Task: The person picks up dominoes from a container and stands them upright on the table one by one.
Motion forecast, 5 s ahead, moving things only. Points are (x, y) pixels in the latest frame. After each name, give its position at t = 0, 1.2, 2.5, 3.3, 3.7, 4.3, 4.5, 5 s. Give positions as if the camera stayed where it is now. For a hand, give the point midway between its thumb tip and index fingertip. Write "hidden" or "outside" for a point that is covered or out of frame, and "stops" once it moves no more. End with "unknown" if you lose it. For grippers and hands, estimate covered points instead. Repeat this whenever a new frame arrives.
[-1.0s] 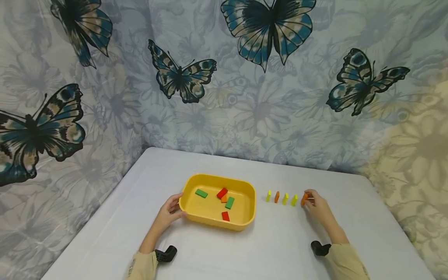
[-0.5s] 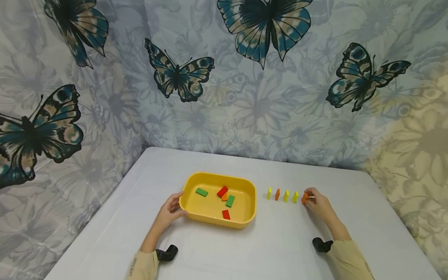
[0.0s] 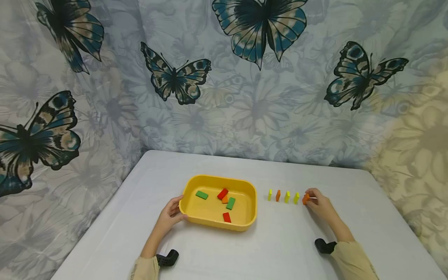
red domino: (223, 194) (223, 194) (225, 199) (226, 194) (250, 195) (270, 208) (273, 212) (274, 214)
right hand: (314, 198) (279, 178) (234, 200) (232, 196) (256, 195) (277, 210) (279, 214) (281, 216)

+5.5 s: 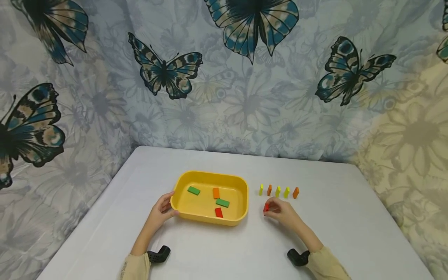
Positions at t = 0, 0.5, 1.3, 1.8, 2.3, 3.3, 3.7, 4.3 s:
red domino: (219, 212) (219, 212) (219, 212) (219, 212) (218, 211) (251, 188) (269, 192) (274, 210)
right hand: (271, 211) (270, 211) (272, 197) (233, 192) (225, 214) (256, 190) (275, 195) (282, 212)

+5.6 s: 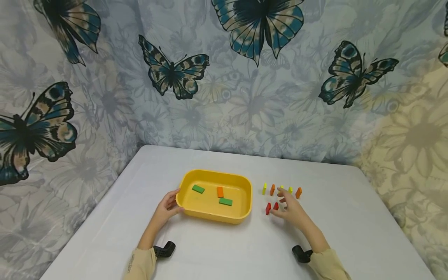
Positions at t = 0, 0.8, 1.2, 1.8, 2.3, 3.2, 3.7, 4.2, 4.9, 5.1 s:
green domino: (225, 201) (225, 201) (225, 201) (229, 197) (268, 192) (285, 207) stops
right hand: (279, 200) (228, 201) (231, 206) (234, 199) (272, 193) (290, 210) (288, 209) (287, 209) (277, 192) (256, 184)

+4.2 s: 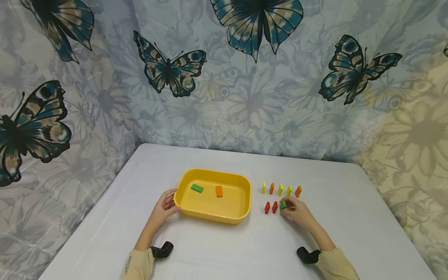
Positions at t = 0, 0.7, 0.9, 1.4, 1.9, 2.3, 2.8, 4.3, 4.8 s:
orange domino: (219, 191) (219, 191) (219, 191) (219, 191) (223, 195) (219, 194) (233, 195) (295, 207) (294, 206)
right hand: (287, 208) (276, 191) (255, 183) (222, 199) (229, 197) (223, 195) (238, 195) (303, 207) (302, 205)

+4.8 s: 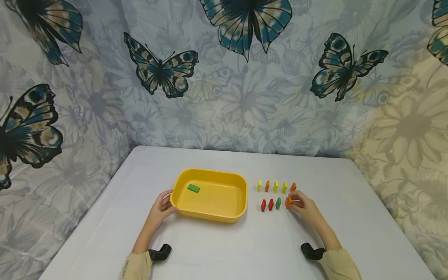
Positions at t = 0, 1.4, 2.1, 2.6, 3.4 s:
green domino: (193, 188) (190, 187) (214, 189) (280, 191) (299, 203)
right hand: (296, 202) (197, 197) (218, 192) (287, 190) (306, 201)

